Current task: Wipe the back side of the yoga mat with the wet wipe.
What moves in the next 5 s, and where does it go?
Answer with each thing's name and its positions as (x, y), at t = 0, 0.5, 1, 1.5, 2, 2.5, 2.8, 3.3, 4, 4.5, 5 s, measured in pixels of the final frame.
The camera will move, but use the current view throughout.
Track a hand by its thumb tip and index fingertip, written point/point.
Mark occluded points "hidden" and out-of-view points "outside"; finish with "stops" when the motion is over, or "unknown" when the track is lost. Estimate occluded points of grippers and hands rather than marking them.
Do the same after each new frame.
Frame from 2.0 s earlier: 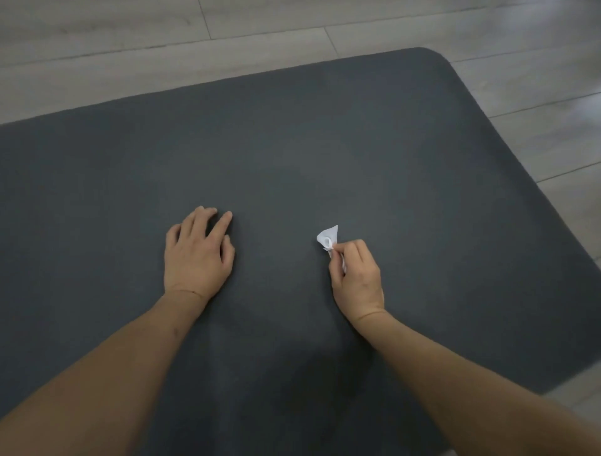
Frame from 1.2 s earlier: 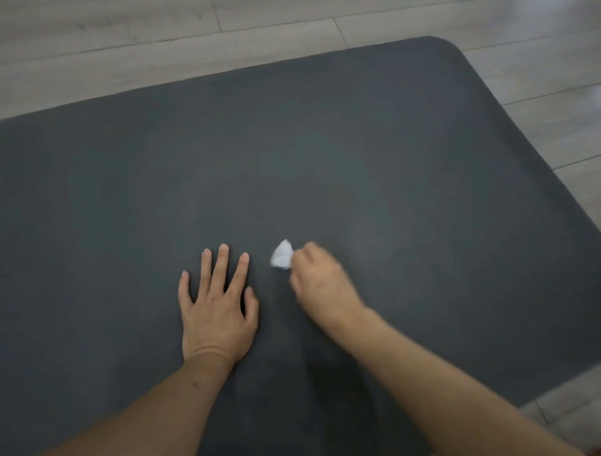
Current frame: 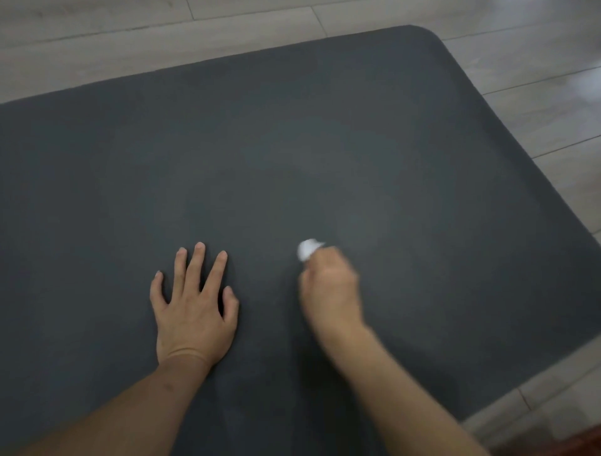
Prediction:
crumpled white wet wipe: (310, 250) (260, 296) (264, 299) (290, 291) (305, 281) (358, 261) (358, 261) (372, 256) (270, 363) (286, 369) (298, 373)
left hand: (224, 288)/(215, 254) (223, 288)/(214, 254) (224, 288)/(214, 255) (223, 287)/(214, 255) (223, 288)/(214, 256) (231, 298)/(227, 266) (239, 360)/(237, 316) stops
right hand: (319, 269)/(314, 257) (279, 307)/(272, 304) (281, 314)/(278, 320) (312, 299)/(315, 306) (325, 293)/(326, 301) (370, 272)/(369, 278) (371, 272)/(372, 281) (388, 267)/(393, 275) (287, 376)/(287, 382) (308, 384)/(309, 390) (317, 385)/(322, 390)

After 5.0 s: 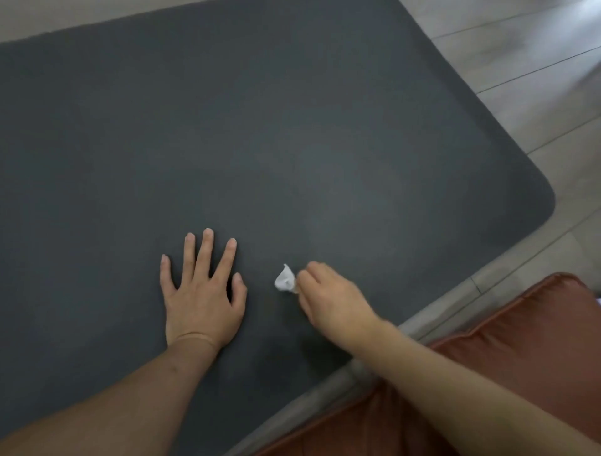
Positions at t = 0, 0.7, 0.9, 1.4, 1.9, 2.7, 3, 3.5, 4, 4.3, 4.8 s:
crumpled white wet wipe: (286, 280) (355, 231) (296, 295) (312, 288) (379, 265) (328, 332) (327, 325) (261, 267) (168, 134) (135, 81) (105, 30)
left hand: (233, 276)/(225, 240) (232, 275)/(224, 240) (232, 275)/(223, 241) (232, 275)/(224, 241) (233, 274)/(224, 241) (234, 274)/(224, 241) (222, 274)/(211, 243) (190, 275)/(175, 243) (71, 146)/(68, 136) (40, 114)/(22, 92) (43, 121)/(28, 101)
right hand: (305, 288)/(309, 290) (364, 243)/(368, 247) (318, 299)/(323, 301) (335, 293)/(335, 293) (401, 271)/(398, 272) (353, 343)/(343, 339) (352, 338)/(339, 331) (284, 267)/(283, 272) (193, 136)/(184, 135) (163, 86)/(153, 83) (121, 35)/(121, 39)

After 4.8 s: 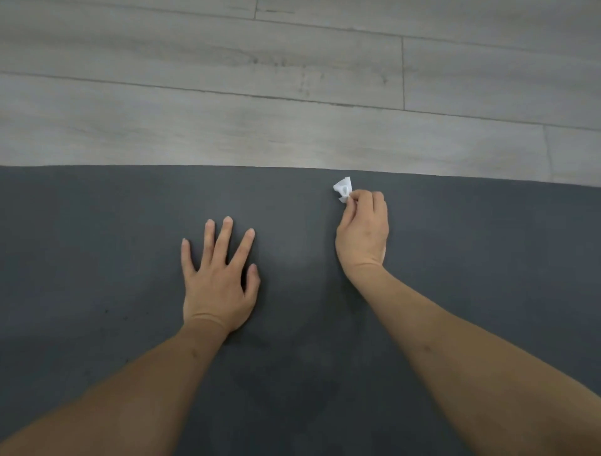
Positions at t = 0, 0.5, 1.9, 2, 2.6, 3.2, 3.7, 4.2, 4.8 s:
crumpled white wet wipe: (344, 190) (345, 188) (337, 170) (282, 160) (189, 180) (238, 172) (242, 176) (260, 182) (359, 199)
left hand: (249, 266)/(245, 231) (250, 267)/(245, 232) (173, 213)/(191, 185) (172, 211)/(188, 182) (167, 207)/(185, 180) (169, 206)/(185, 179) (169, 207)/(187, 180) (171, 207)/(187, 180) (178, 211)/(188, 179)
right hand: (357, 202)/(353, 203) (356, 200)/(355, 201) (342, 179)/(340, 186) (288, 171)/(285, 180) (201, 193)/(199, 197) (251, 184)/(253, 187) (255, 192)/(256, 193) (273, 201)/(271, 198) (362, 214)/(364, 214)

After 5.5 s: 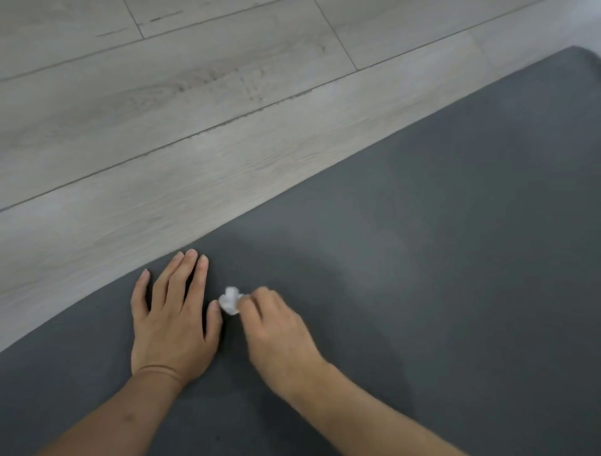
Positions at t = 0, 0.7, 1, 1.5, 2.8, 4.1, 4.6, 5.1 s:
crumpled white wet wipe: (231, 301) (369, 210) (248, 325) (359, 236) (355, 241) (297, 315) (355, 286) (406, 261)
left hand: (210, 300)/(194, 259) (211, 299)/(196, 257) (210, 300)/(197, 258) (212, 302)/(208, 261) (231, 310)/(237, 276) (245, 340)/(245, 297) (254, 345)/(251, 298) (256, 345)/(258, 303)
right hand: (253, 312)/(247, 305) (384, 226)/(382, 225) (272, 332)/(265, 327) (365, 252)/(365, 249) (365, 258)/(366, 254) (317, 325)/(315, 327) (376, 297)/(377, 306) (421, 276)/(418, 276)

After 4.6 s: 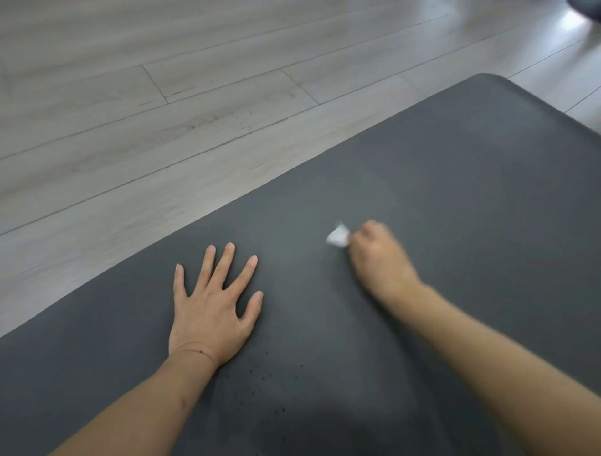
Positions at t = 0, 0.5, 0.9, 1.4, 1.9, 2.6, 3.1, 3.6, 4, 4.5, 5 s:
crumpled white wet wipe: (339, 237) (379, 211) (379, 223) (378, 224) (402, 221) (312, 310) (354, 291) (366, 284) (322, 352) (342, 379) (410, 315)
left hand: (255, 291)/(251, 255) (257, 294)/(257, 261) (257, 294)/(257, 261) (257, 294)/(257, 260) (256, 294)/(256, 261) (258, 295)/(257, 262) (264, 299)/(259, 263) (265, 300)/(258, 263) (265, 306)/(264, 269) (269, 311)/(272, 276) (280, 323)/(277, 292)
right hand: (359, 244)/(361, 250) (394, 221)/(392, 223) (397, 236)/(397, 237) (394, 232)/(396, 240) (417, 234)/(416, 238) (335, 316)/(335, 321) (376, 296)/(377, 303) (387, 287)/(389, 296) (341, 353)/(340, 354) (365, 381)/(357, 374) (424, 334)/(420, 329)

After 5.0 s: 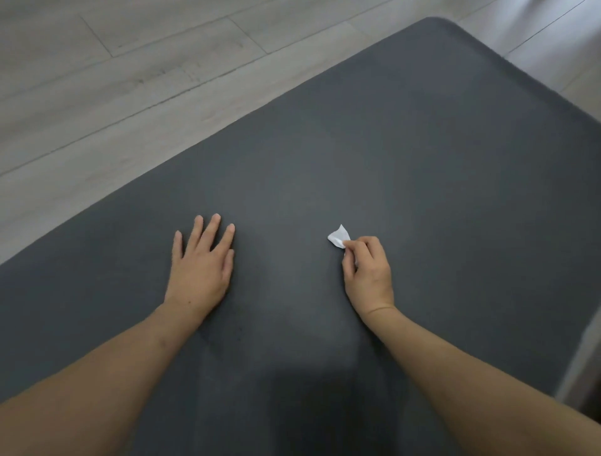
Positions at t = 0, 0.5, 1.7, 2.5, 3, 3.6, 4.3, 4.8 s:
crumpled white wet wipe: (340, 238) (313, 258) (367, 188) (375, 208) (393, 202) (342, 261) (385, 234) (398, 229)
left hand: (230, 251)/(229, 229) (271, 301)/(258, 267) (270, 302)/(260, 269) (271, 301)/(260, 267) (271, 300)/(260, 266) (271, 300)/(260, 266) (273, 299)/(262, 265) (282, 305)/(276, 272)
right hand: (351, 251)/(348, 248) (329, 269)/(324, 268) (376, 193)/(374, 201) (391, 212)/(390, 219) (406, 208)/(403, 215) (347, 266)/(346, 271) (399, 236)/(400, 245) (412, 232)/(413, 241)

